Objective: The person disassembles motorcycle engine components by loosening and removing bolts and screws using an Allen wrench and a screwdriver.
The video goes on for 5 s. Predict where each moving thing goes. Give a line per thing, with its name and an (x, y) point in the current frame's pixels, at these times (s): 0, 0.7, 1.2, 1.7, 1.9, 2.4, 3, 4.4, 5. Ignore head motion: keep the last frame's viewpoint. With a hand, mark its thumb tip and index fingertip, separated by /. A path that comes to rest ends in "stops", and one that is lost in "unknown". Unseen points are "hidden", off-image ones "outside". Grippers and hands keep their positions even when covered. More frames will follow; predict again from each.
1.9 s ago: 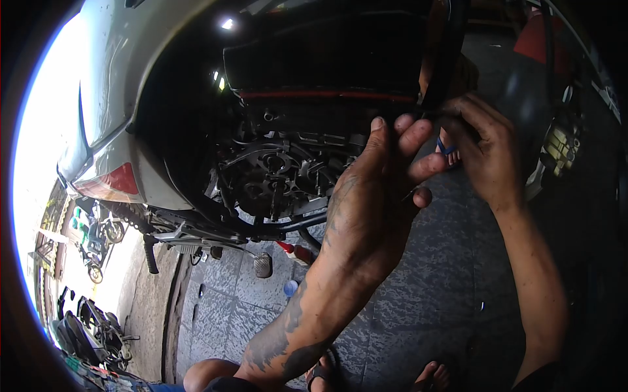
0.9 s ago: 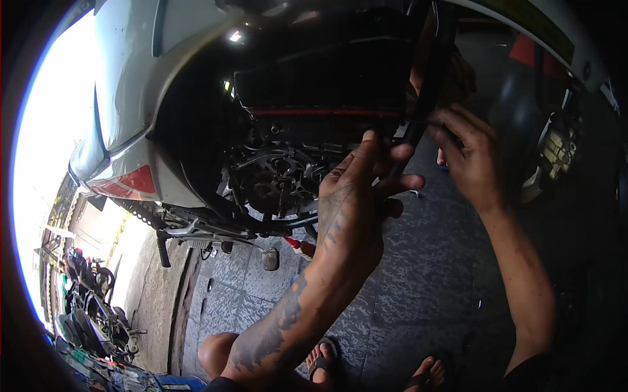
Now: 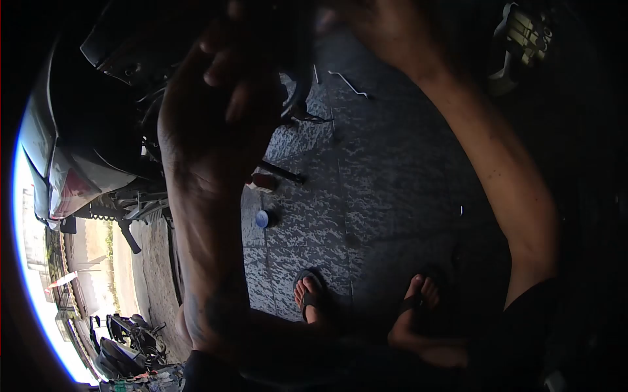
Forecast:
silver L-shaped Allen wrench: hidden hidden hidden hidden hidden (421, 217) (406, 169) (176, 107) (170, 108)
left hand: (211, 28)/(237, 1) (231, 16)/(248, 21) (244, 23)/(231, 48) (275, 65)/(272, 85) (346, 114)/(349, 133) (364, 173)/(375, 182) (385, 151)/(395, 142) (203, 47)/outside (212, 40)/(245, 23)
right hand: outside outside outside outside (388, 22)/(378, 14) (440, 214)/(441, 203) (436, 210)/(443, 200) (236, 218)/(260, 198) (206, 206)/(256, 193)

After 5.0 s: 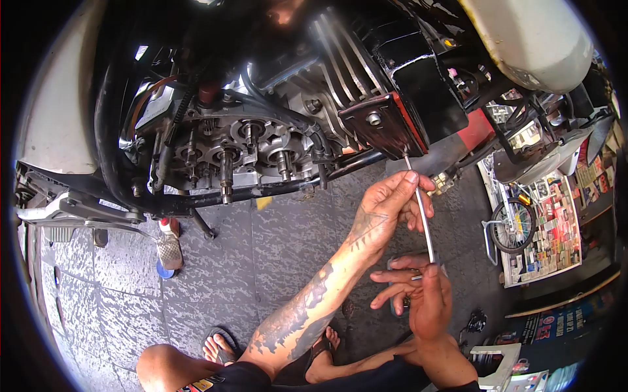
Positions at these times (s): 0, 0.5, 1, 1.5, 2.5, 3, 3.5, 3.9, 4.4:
silver L-shaped Allen wrench: (423, 216) (421, 212) (422, 214) (415, 215) (414, 215) (423, 217) (410, 217) (411, 214) (415, 212)
left hand: (411, 172)/(430, 188) (415, 171)/(424, 190) (418, 181)/(432, 194) (422, 180)/(422, 197) (425, 187)/(427, 217) (435, 186)/(431, 217) (414, 190)/(427, 218) (414, 187)/(426, 218) (420, 186)/(427, 218)
right hand: (432, 264)/(397, 262) (445, 259)/(451, 240) (435, 263)/(434, 257) (422, 267)/(439, 244) (427, 262)/(415, 265) (427, 267)/(445, 248) (456, 256)/(421, 257) (446, 260)/(415, 285) (421, 257)/(421, 259)

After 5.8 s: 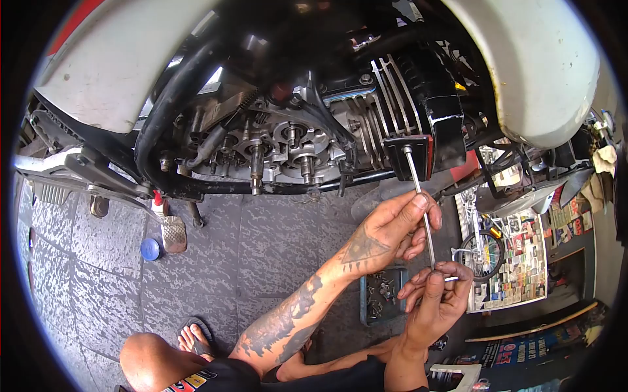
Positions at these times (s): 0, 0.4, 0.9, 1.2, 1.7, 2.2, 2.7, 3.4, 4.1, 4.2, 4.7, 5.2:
silver L-shaped Allen wrench: (426, 220) (423, 220) (424, 219) (424, 220) (424, 222) (416, 227) (416, 221) (423, 198) (428, 211) (438, 214) (412, 201) (413, 208)
left hand: (425, 193)/(437, 226) (411, 182)/(427, 221) (422, 183)/(429, 224) (431, 186)/(431, 223) (429, 182)/(427, 220) (420, 177)/(425, 219) (421, 174)/(421, 217) (384, 158)/(388, 160) (392, 157)/(381, 148) (389, 155)/(379, 144) (399, 194)/(392, 204) (408, 195)/(413, 202)
right hand: (438, 272)/(441, 267) (451, 287)/(436, 274) (418, 286)/(427, 274) (419, 283)/(405, 285) (429, 279)/(402, 309) (435, 284)/(399, 313) (398, 299)/(411, 279) (421, 302)/(413, 271) (453, 323)/(426, 293) (464, 324)/(439, 299) (419, 204)/(419, 203) (409, 215)/(417, 210)

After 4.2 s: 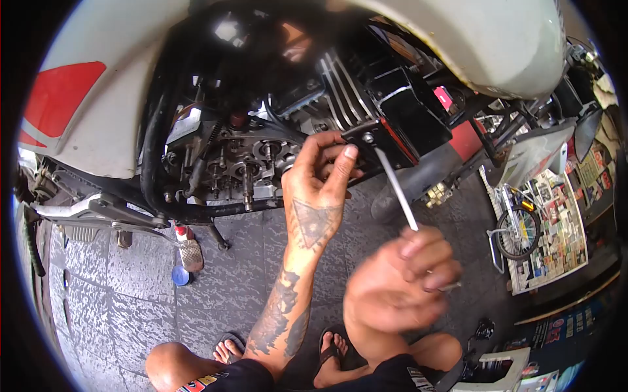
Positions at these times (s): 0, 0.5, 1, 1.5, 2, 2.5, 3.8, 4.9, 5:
silver L-shaped Allen wrench: (400, 196) (402, 190) (406, 196) (404, 182) (406, 181) (408, 181) (358, 197) hidden hidden
left hand: (351, 148)/(344, 140) (382, 184)/(380, 196) (396, 184)/(404, 190) (397, 175)/(406, 176) (393, 174)/(405, 173) (392, 172)/(401, 175) (315, 193)/(320, 204) (371, 135)/(355, 146) (372, 129)/(358, 146)
right hand: (450, 318)/(418, 290) (409, 191)/(412, 190) (404, 205)/(412, 198) (413, 190)/(412, 181) (421, 186)/(415, 175) (419, 186)/(416, 174) (399, 187)/(368, 189) (377, 157)/(387, 146) (383, 151)/(395, 144)

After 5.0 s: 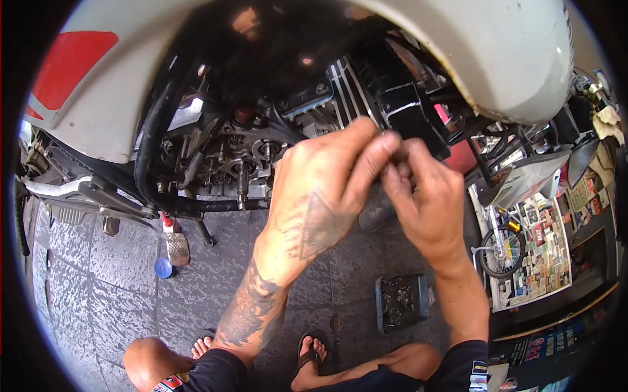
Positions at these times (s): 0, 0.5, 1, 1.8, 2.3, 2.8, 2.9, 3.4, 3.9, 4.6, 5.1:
silver L-shaped Allen wrench: hidden (426, 168) (435, 170) (438, 169) (434, 147) (316, 128) (315, 128) (429, 138) (421, 165) (418, 172) (386, 183)
left hand: (380, 141)/(364, 156) (373, 183)/(369, 181) (381, 181)/(382, 184) (369, 183)/(365, 187) (367, 166)/(381, 172) (363, 158)/(383, 161) (362, 158)/(383, 161) (368, 154)/(387, 166) (376, 155)/(384, 175) (379, 154)/(382, 174) (325, 156)/(329, 152)
right hand: (386, 163)/(399, 158) (443, 147)/(470, 127) (452, 150)/(480, 130) (421, 169)/(413, 181) (402, 149)/(395, 166) (323, 155)/(345, 146) (313, 149)/(340, 141) (441, 111)/(423, 133) (452, 152)/(429, 163) (439, 177)/(452, 168) (376, 203)/(368, 200)

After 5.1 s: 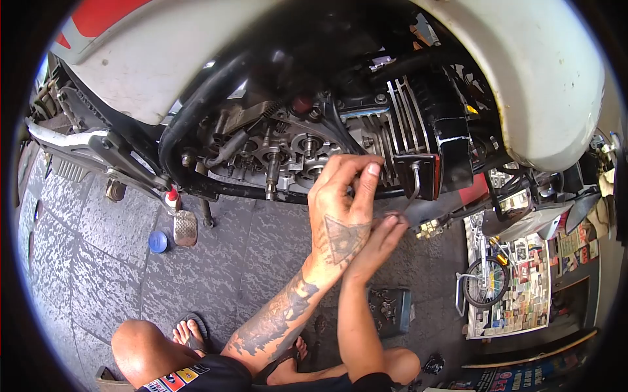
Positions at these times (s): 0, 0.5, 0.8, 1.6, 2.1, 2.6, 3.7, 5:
silver L-shaped Allen wrench: (410, 199) (400, 203) (401, 201) (403, 194) (355, 190) (352, 171) hidden (466, 158)
left hand: (372, 165)/(374, 161) (391, 170)/(383, 156) (388, 160)/(381, 153) (390, 152)/(381, 153) (296, 170)/(289, 196) (290, 127)/(287, 178) (515, 92)/(473, 101) (416, 174)/(430, 196)
right hand: (399, 216)/(390, 212) (383, 216)/(373, 212) (385, 206)/(374, 201) (389, 194)/(373, 196) (399, 185)/(357, 181) (417, 176)/(382, 174) (428, 183)/(433, 181) (478, 144)/(456, 157)

